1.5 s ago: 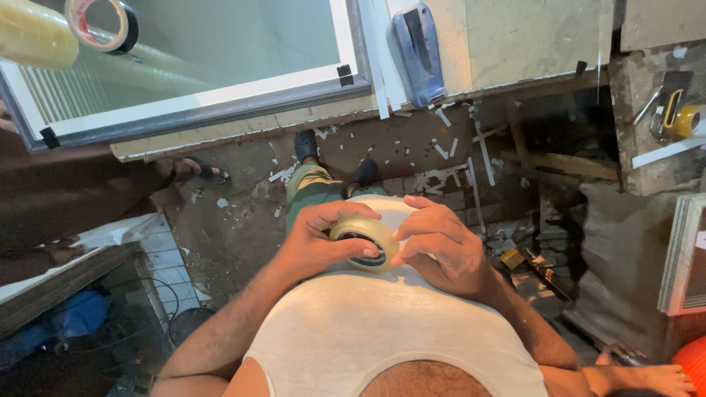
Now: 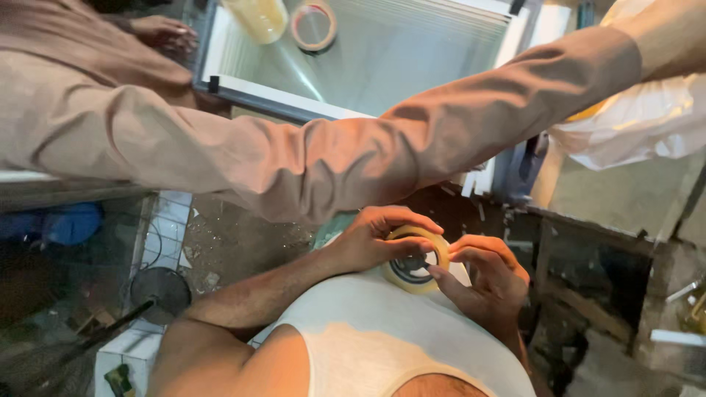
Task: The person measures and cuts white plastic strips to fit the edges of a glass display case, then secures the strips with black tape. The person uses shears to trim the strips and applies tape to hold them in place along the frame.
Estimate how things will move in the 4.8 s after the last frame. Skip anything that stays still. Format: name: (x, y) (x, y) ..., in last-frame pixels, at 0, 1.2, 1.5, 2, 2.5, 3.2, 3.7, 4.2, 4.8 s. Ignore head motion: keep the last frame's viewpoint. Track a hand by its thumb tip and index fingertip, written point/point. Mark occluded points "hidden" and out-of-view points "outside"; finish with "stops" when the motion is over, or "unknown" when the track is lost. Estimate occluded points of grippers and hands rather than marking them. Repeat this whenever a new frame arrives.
narrow roll of clear yellowish tape: (416, 259) (470, 312) (485, 323) (494, 329) (523, 272) (564, 172) stops
left hand: (425, 250)/(439, 235) (459, 296)/(468, 285) (462, 301)/(470, 290) (481, 304)/(488, 299) (483, 276)/(513, 262) (546, 164)/(559, 171) (555, 168)/(579, 169) (558, 165)/(590, 168) (564, 163)/(591, 166)
right hand: (429, 271)/(453, 255) (470, 346)/(509, 330) (493, 339)/(501, 321) (500, 336)/(506, 328) (535, 297)/(521, 299) (544, 200)/(555, 214) (549, 200)/(553, 203) (544, 205)/(551, 203) (540, 220)/(546, 223)

